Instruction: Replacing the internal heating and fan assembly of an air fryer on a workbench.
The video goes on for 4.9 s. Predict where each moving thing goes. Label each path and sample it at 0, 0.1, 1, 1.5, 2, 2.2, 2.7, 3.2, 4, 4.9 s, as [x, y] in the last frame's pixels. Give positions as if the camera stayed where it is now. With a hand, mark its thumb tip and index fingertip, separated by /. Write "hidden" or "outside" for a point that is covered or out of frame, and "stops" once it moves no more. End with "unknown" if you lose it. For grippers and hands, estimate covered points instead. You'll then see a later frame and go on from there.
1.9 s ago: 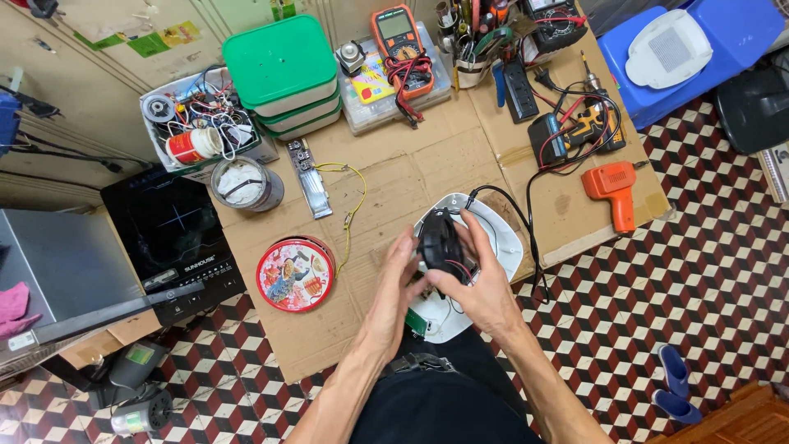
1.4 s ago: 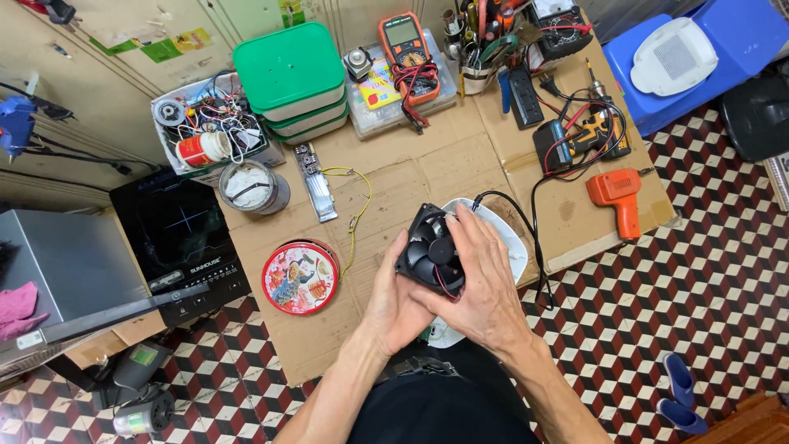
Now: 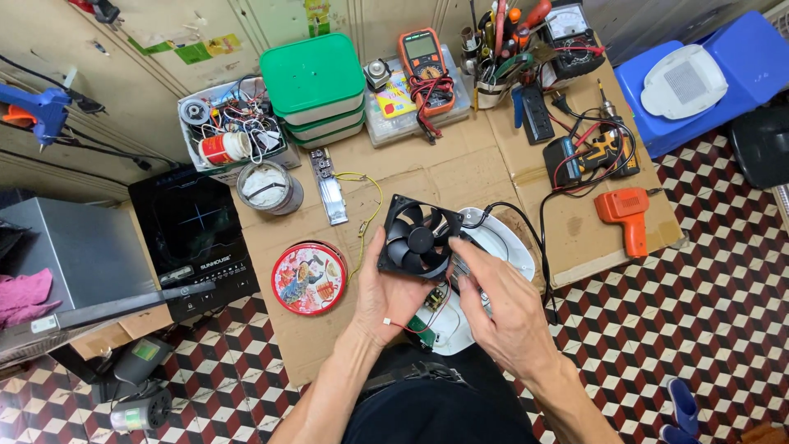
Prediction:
black square cooling fan: [419, 239] [423, 241] [431, 243] [410, 250] [288, 256] [261, 192] [302, 81] [297, 63] stops
white appliance housing with circuit boards: [483, 271] [483, 271] [483, 271] [483, 271] [483, 271] [483, 271] [483, 271] [464, 285] [450, 261] [456, 258]
black-framed finned heating element: hidden hidden [459, 264] [459, 264] [459, 264] [459, 264] [459, 264] [472, 266] [465, 254] [474, 247]
left hand: [377, 229]/[423, 224] [380, 232]/[422, 223] [391, 236]/[434, 233] [365, 244]/[405, 237] [249, 253]/[293, 245] [215, 189]/[265, 179] [259, 45]/[308, 82] [345, 197]/[341, 184] [394, 282]/[390, 271] [507, 274]/[462, 263]
right hand: [463, 283]/[458, 243] [453, 272]/[450, 223] [438, 268]/[436, 227] [448, 255]/[442, 224] [475, 281]/[474, 260] [468, 277]/[469, 258] [484, 286]/[485, 266] [530, 294]/[530, 280] [525, 267]/[516, 261] [630, 169]/[628, 163]

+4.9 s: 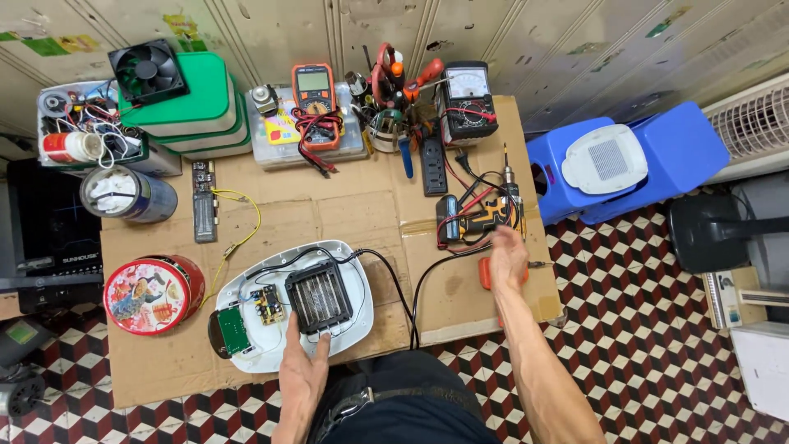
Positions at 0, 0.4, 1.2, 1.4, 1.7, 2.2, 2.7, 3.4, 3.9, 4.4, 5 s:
white appliance housing with circuit boards: [296, 307] [294, 309] [301, 311] [302, 311] [295, 309] [299, 315] [299, 315] [299, 315] [299, 315] [299, 315] [300, 327]
black power cord with plug: [422, 276] [419, 266] [452, 264] [446, 281] [428, 270] stops
red and black test leads: [475, 201] [475, 201] [475, 201] [475, 201] [475, 201] [479, 200] [484, 160] [408, 87] stops
yellow and black cordless drill: [491, 216] [491, 216] [491, 216] [491, 216] [491, 216] [491, 216] [491, 216] [506, 224] [493, 209] [533, 186] [383, 317]
left hand: [326, 336]/[291, 315] [326, 335]/[295, 319] [363, 308]/[355, 288] [374, 304]/[369, 283] [365, 310]/[361, 290] [326, 322]/[316, 301] [333, 320]/[323, 300] [332, 336]/[320, 315] [298, 384]/[281, 367] [283, 375]/[269, 357] [297, 354]/[260, 312]
right hand: [495, 237]/[497, 230] [484, 206]/[499, 197] [485, 176]/[474, 168] [455, 235]/[447, 227] [449, 261]/[447, 246] [486, 222]/[487, 226] [516, 120]/[504, 127] [493, 237]/[492, 238] [479, 200]/[475, 210] [525, 217]/[532, 196] [349, 336]/[356, 321]

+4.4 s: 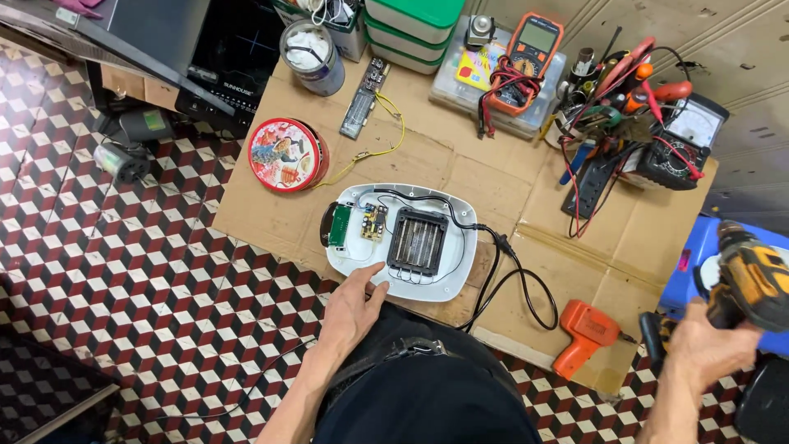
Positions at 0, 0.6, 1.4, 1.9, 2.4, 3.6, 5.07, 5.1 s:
yellow and black cordless drill: [734, 290] [515, 309] [471, 243] [473, 243] [472, 242] [475, 248] [392, 213] [393, 215]
left hand: [385, 288]/[380, 265] [400, 278]/[395, 223] [392, 267]/[392, 208] [395, 270]/[398, 212] [396, 270]/[400, 210] [394, 270]/[397, 212] [376, 259]/[379, 240] [376, 259]/[379, 240]
right hand: [700, 314]/[732, 300] [476, 303]/[486, 294] [444, 252]/[462, 244] [446, 257]/[459, 248] [444, 255]/[456, 245] [440, 260]/[453, 254] [377, 238]/[407, 193] [377, 237]/[408, 194]

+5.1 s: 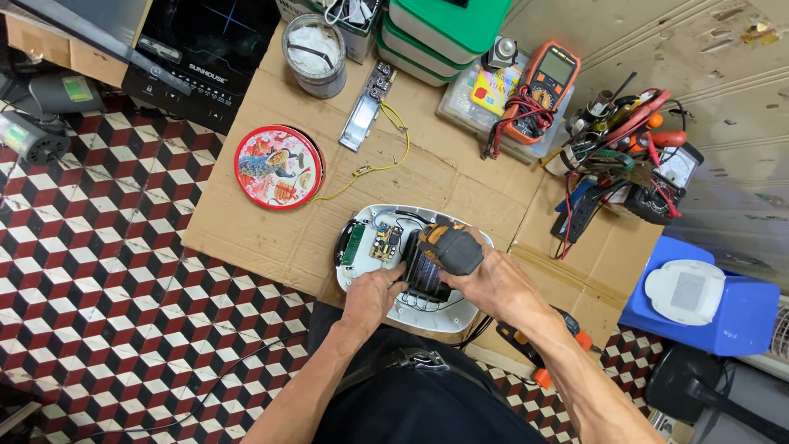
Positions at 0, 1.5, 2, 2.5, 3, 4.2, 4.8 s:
white appliance housing with circuit boards: [411, 266] [415, 263] [417, 261] stops
yellow and black cordless drill: [455, 253] [468, 251] [548, 356] [528, 359] [517, 357] [501, 338] [494, 338]
left hand: [404, 285]/[404, 264] [405, 282]/[407, 263] [407, 282]/[404, 263] [418, 285]/[417, 256] [410, 293]/[437, 235] stops
right hand: [441, 278]/[462, 228] [452, 278]/[471, 236] [519, 369]/[525, 339] [505, 377]/[508, 357] [497, 379]/[505, 378] [482, 354]/[496, 322] [474, 357]/[483, 359]

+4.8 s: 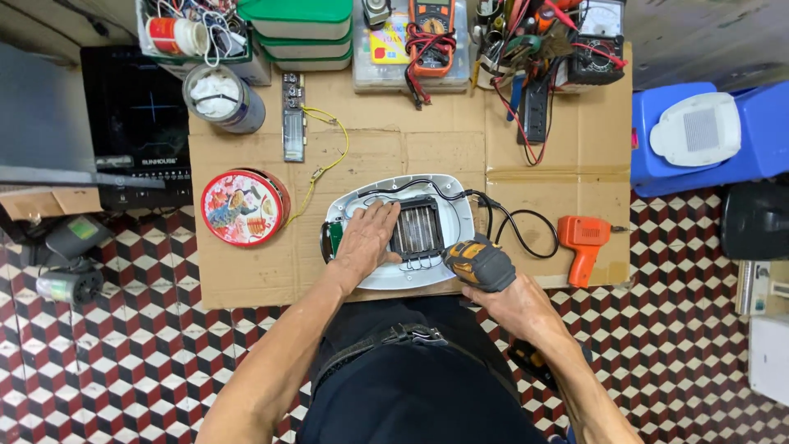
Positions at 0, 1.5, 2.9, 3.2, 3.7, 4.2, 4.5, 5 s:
yellow and black cordless drill: [482, 269] [474, 309] [425, 292] [425, 292] [424, 292] [422, 293] [425, 293] [434, 295]
left hand: [395, 262]/[397, 204] [375, 223]/[394, 201] [378, 217]/[395, 216] [379, 217]/[393, 216] [376, 213]/[395, 211] [378, 210]/[388, 208] [381, 211]/[387, 208] [385, 206]/[385, 210]
right hand: [468, 294]/[484, 292] [437, 325]/[447, 305] [400, 311]/[424, 286] [400, 311]/[423, 289] [398, 310]/[419, 289] [397, 312]/[425, 280] [398, 311]/[422, 293] [402, 313]/[416, 299]

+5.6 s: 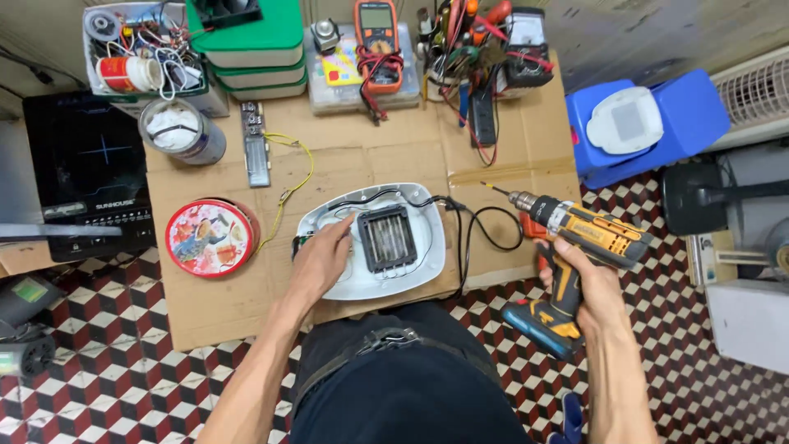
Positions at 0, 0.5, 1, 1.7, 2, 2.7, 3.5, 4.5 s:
white appliance housing with circuit boards: [371, 242] [385, 245] [385, 245] [384, 253] [377, 251] [373, 250] [386, 256] [379, 256]
black-framed finned heating element: [387, 239] [387, 239] [387, 239] [398, 247] [394, 243] [393, 242] [393, 246] [404, 250]
yellow and black cordless drill: [579, 253] [564, 184] [540, 171] [535, 183] stops
left hand: [346, 238]/[351, 216] [304, 342]/[291, 325] [326, 380]/[312, 369] [341, 313]/[338, 299] [320, 306]/[324, 296] [320, 312]/[323, 299] [317, 239]/[325, 221] [313, 237]/[315, 232]
right hand: [554, 249]/[551, 236] [578, 170]/[562, 162] [551, 155]/[533, 156] [393, 263]/[430, 218] [367, 266]/[418, 221] [364, 258]/[413, 218] [371, 263]/[410, 223] [382, 264]/[427, 223]

